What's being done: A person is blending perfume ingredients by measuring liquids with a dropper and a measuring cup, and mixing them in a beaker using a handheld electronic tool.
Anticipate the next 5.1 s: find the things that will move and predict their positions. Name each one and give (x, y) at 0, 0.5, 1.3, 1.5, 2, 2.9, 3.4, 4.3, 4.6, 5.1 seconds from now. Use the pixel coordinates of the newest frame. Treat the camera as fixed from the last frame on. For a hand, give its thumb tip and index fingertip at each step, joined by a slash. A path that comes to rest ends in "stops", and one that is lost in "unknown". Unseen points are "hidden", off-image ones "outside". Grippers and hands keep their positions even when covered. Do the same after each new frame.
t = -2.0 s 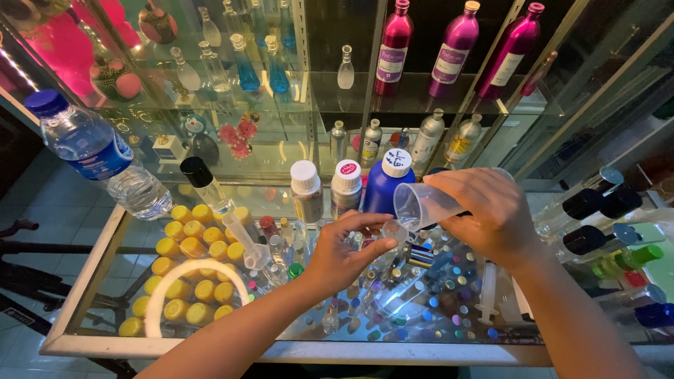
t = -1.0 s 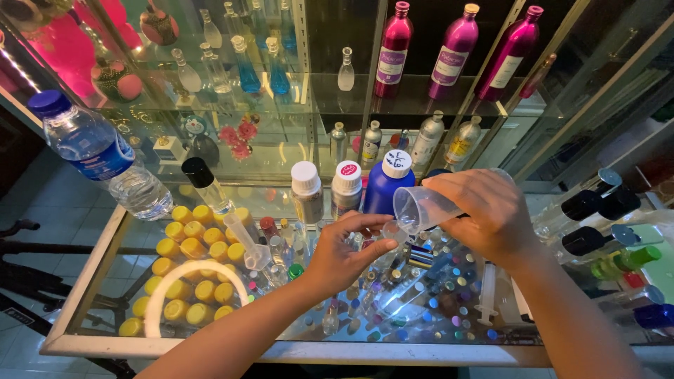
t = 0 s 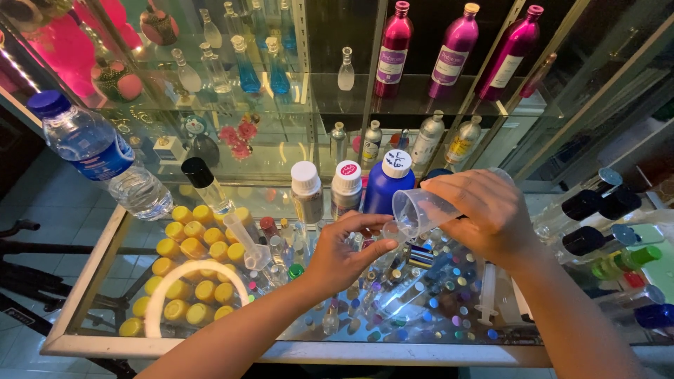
clear plastic measuring cup: (434, 206) (433, 207) (431, 208) (430, 209) (429, 212) (430, 210) (432, 211) (316, 187) (281, 211) (277, 218)
small clear funnel: (393, 232) (393, 232) (393, 231) (392, 231) (391, 233) hidden hidden (412, 319) (412, 329) (404, 334)
left hand: (395, 245)/(388, 219) (395, 245)/(387, 219) (395, 245)/(388, 218) (395, 245)/(388, 218) (396, 245)/(388, 219) (397, 244)/(385, 207) (398, 245)/(384, 205) (413, 344)/(406, 312) (413, 357)/(408, 325) (405, 363)/(401, 331)
right hand: (421, 200)/(424, 188) (422, 201)/(423, 190) (421, 201)/(420, 192) (420, 200)/(417, 192) (433, 201)/(412, 198) (432, 208)/(413, 204) (440, 208)/(421, 203) (292, 221)/(311, 90) (259, 251)/(260, 189) (257, 252)/(258, 182)

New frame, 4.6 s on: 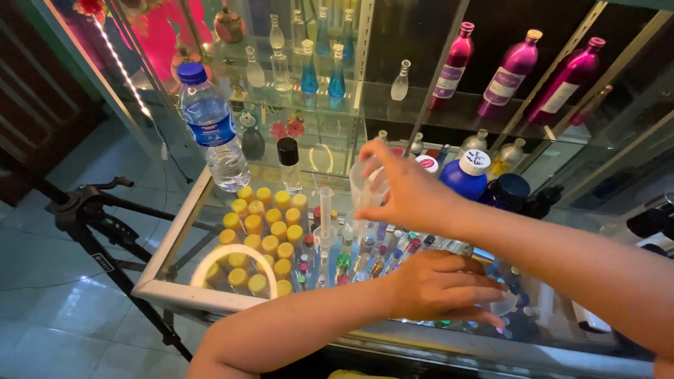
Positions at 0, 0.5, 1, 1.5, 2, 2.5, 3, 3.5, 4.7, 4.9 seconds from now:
small clear funnel: (503, 303) (499, 305) (479, 263) (527, 235) (517, 246) hidden hidden hidden hidden hidden
clear glass perfume bottle: hidden hidden (443, 262) (471, 242) (462, 243) (455, 242) stops
shiny silver spray cap: (484, 254) (484, 254) (484, 254) (484, 254) (484, 254) (488, 257) (557, 242) (531, 242) (477, 224) (478, 222)
left hand: (500, 329)/(503, 297) (498, 330)/(496, 300) (489, 291)/(461, 241) (499, 262)/(485, 206) (476, 258)/(473, 208) (466, 253)/(461, 218) (468, 252)/(459, 228) (467, 252)/(460, 231) (455, 257)/(453, 235) (460, 259)/(455, 238)
right hand: (355, 221)/(362, 167) (347, 224)/(353, 163) (501, 231)/(457, 228) (545, 241)/(536, 235) (528, 245)/(522, 228) (484, 266)/(486, 243) (549, 259)/(530, 218) (524, 258)/(507, 222) (490, 229)/(468, 221) (480, 233)/(467, 220)

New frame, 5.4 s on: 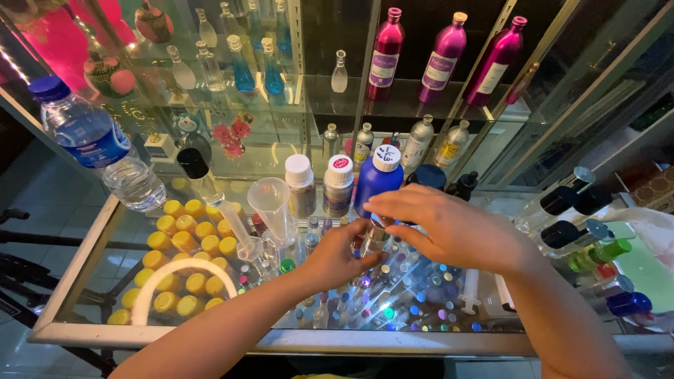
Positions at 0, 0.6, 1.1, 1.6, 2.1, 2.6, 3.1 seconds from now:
clear glass perfume bottle: (373, 243) (372, 244) (371, 245) (370, 244) (370, 245) (371, 246) (336, 311)
shiny silver spray cap: (380, 224) (382, 219) (381, 219) (377, 223) (375, 226) (384, 225) (349, 296)
left hand: (381, 259)/(376, 240) (381, 258)/(374, 237) (380, 259)/(375, 241) (384, 260)/(379, 240) (384, 258)/(377, 237) (380, 261)/(376, 243) (345, 324)/(343, 313)
right hand: (390, 228)/(370, 222) (378, 231)/(372, 214) (364, 231)/(390, 224) (381, 232)/(370, 227) (392, 234)/(369, 226) (376, 244)/(373, 227) (437, 252)/(428, 170)

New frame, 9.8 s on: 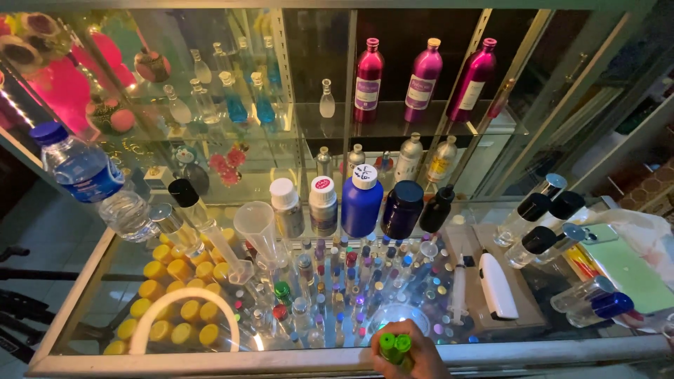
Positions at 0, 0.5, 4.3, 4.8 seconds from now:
bunch of small green-capped bottles: (395, 347) (394, 358) (396, 338) (410, 329)
right hand: (372, 356)/(377, 342) (382, 365)/(382, 357) (390, 346)/(381, 338) (398, 337)/(390, 328)

